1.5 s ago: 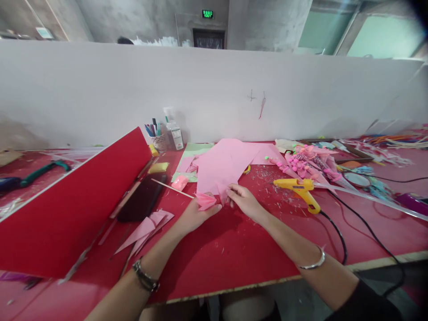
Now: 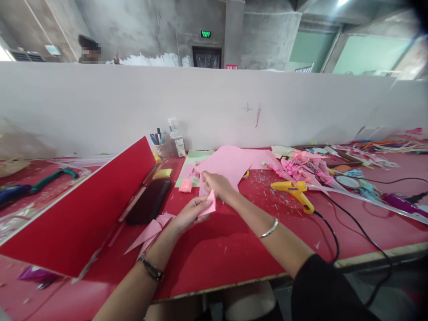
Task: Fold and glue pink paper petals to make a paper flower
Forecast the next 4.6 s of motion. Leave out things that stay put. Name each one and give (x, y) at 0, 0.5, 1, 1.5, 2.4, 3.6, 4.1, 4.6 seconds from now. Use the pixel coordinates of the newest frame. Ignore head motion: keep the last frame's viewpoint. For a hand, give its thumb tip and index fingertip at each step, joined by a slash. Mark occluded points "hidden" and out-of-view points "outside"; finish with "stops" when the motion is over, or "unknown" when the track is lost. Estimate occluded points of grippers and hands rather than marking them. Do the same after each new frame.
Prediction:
thin wooden stick: (199, 175) (226, 171) (225, 172) (215, 197) (228, 193) (238, 195) (238, 195) (241, 199)
folded pink paper petal: (209, 204) (208, 195) (208, 195) (210, 195) (213, 195) (220, 199) (223, 201) (224, 206)
left hand: (213, 199)/(207, 211) (211, 193)/(211, 202) (211, 195)/(212, 201) (211, 194)/(212, 201) (214, 198)/(209, 211) (223, 207)/(221, 210) (221, 208)/(218, 217) (222, 208)/(217, 220)
right hand: (201, 184)/(200, 181) (224, 187)/(223, 188) (229, 193)/(229, 193) (228, 188)/(225, 187) (223, 200)/(222, 199) (223, 207)/(225, 206) (226, 203)/(231, 206) (224, 212)/(223, 209)

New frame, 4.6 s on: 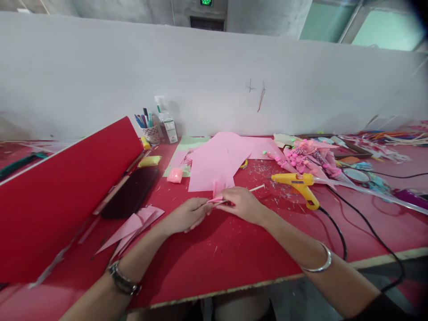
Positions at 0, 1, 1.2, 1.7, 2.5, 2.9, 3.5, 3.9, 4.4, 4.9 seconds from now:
thin wooden stick: (235, 195) (237, 199) (237, 199) (238, 198) (240, 197) (242, 203) (239, 201) (241, 197) (237, 203) (241, 196)
left hand: (214, 204)/(208, 216) (214, 206)/(214, 219) (214, 208)/(208, 210) (214, 208)/(203, 213) (213, 197)/(205, 216) (213, 209)/(205, 209) (215, 201)/(205, 219) (210, 193)/(201, 212) (214, 204)/(204, 214) (213, 196)/(205, 214)
right hand: (216, 207)/(215, 204) (219, 208)/(217, 210) (220, 205)/(214, 205) (221, 206)/(214, 206) (222, 202)/(211, 200) (221, 204)/(217, 209) (218, 206)/(213, 208) (222, 201)/(217, 201) (218, 205)/(218, 213) (218, 202)/(222, 202)

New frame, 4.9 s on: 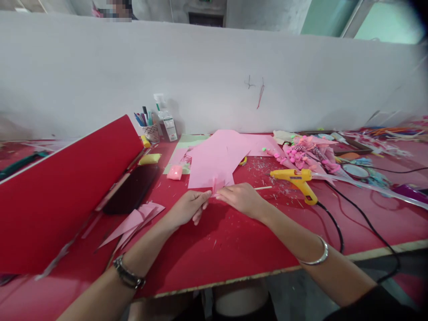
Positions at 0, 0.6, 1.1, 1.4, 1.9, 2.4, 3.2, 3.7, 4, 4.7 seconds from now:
thin wooden stick: (239, 192) (244, 189) (242, 184) (245, 180) (234, 188) (231, 186) (232, 184) stops
folded pink paper petal: (213, 196) (213, 196) (203, 179) (191, 183) (204, 185) stops
folded pink paper petal: (218, 184) (218, 184) (218, 184) (218, 184) (218, 184) (212, 191) (195, 177) (198, 172) (208, 184) (205, 179)
left hand: (212, 192)/(204, 209) (210, 192)/(204, 209) (198, 183)/(196, 195) (190, 186)/(181, 187) (207, 194)/(202, 190) (210, 195)/(208, 200) (196, 182)/(193, 187) (194, 180)/(194, 184) (204, 188)/(203, 192) (201, 184)/(197, 192)
right hand: (216, 198)/(221, 198) (220, 197)/(220, 195) (225, 187)/(222, 179) (228, 181)/(227, 171) (218, 188)/(218, 182) (219, 187)/(219, 189) (224, 185)/(220, 187) (224, 185)/(222, 187) stops

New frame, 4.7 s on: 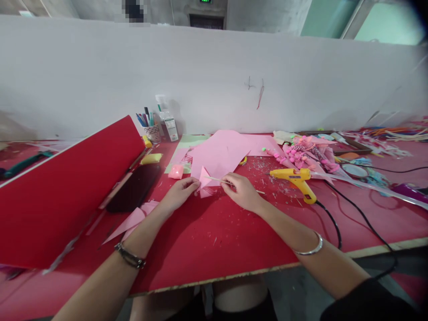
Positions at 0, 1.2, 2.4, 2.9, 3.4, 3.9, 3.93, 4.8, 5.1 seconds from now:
thin wooden stick: (235, 185) (236, 185) (226, 199) (230, 196) (227, 186) (233, 182) (233, 182) (233, 185) (232, 186)
folded pink paper petal: (207, 192) (207, 192) (212, 203) (215, 203) stops
folded pink paper petal: (206, 177) (204, 178) (202, 176) (203, 176) (205, 175) (207, 180) (208, 180) (213, 183) (216, 185)
left hand: (202, 183)/(198, 191) (200, 181)/(198, 188) (197, 181)/(196, 186) (198, 182)/(197, 187) (201, 183)/(199, 185) (205, 187)/(203, 186) (205, 187)/(203, 186) (209, 189)/(207, 195) (210, 193)/(210, 196)
right hand: (224, 184)/(223, 188) (225, 184)/(223, 187) (219, 204)/(208, 203) (218, 207)/(215, 203) (219, 190)/(214, 187) (219, 188)/(216, 185) (219, 187)/(216, 185) (219, 188)/(219, 190) (220, 188)/(219, 193)

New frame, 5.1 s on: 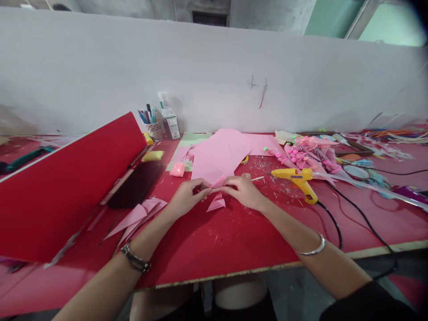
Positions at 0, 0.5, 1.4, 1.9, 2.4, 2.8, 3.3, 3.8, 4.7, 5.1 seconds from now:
thin wooden stick: (234, 185) (232, 188) (233, 189) (239, 190) (239, 194) (240, 194) (240, 193) (239, 193) (245, 194) (248, 194)
folded pink paper petal: (218, 183) (219, 183) (218, 183) (220, 190) (221, 190) (221, 192) (223, 187) (223, 189) (222, 191) (214, 192)
left hand: (212, 191)/(212, 194) (213, 194)/(217, 182) (214, 190)/(209, 193) (215, 193)/(211, 206) (216, 196)/(206, 206) (216, 196)/(207, 208) (215, 193)/(213, 191) (214, 191)/(204, 202) (215, 192)/(205, 205) (212, 186)/(207, 205)
right hand: (221, 187)/(221, 191) (223, 186)/(225, 195) (219, 191)/(220, 195) (219, 194)/(223, 197) (220, 197)/(216, 200) (218, 198)/(213, 197) (222, 192)/(218, 199) (221, 195)/(213, 197) (220, 197)/(218, 205) (221, 194)/(219, 196)

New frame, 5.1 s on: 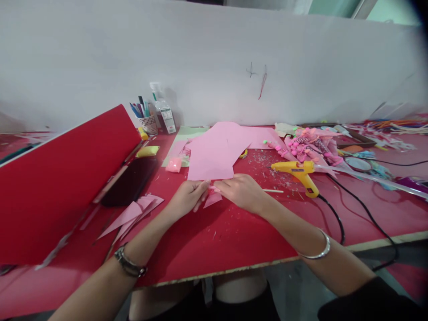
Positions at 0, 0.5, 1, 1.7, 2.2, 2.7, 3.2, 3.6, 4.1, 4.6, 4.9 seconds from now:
thin wooden stick: (247, 189) (240, 190) (246, 191) (249, 188) (247, 185) (241, 174) (241, 176) (243, 177) (246, 178) stops
folded pink paper petal: (212, 187) (216, 187) (212, 187) (214, 186) (212, 183) (203, 174) (205, 175) (205, 177) (215, 172) (211, 184) (214, 191)
left hand: (210, 181)/(204, 201) (212, 187)/(203, 200) (209, 182)/(203, 200) (210, 182)/(201, 201) (210, 181)/(204, 198) (197, 176)/(199, 182) (209, 187)/(208, 191) (212, 198)/(210, 196) (209, 202)/(212, 201) (203, 189)/(210, 184) (206, 185)/(203, 195)
right hand: (219, 189)/(217, 192) (216, 193)/(218, 199) (218, 189)/(220, 192) (219, 188)/(222, 190) (219, 185)/(218, 184) (234, 172)/(226, 162) (229, 176)/(219, 165) (212, 177)/(203, 170) (213, 168)/(209, 168) (214, 206)/(206, 178) (214, 199)/(208, 191)

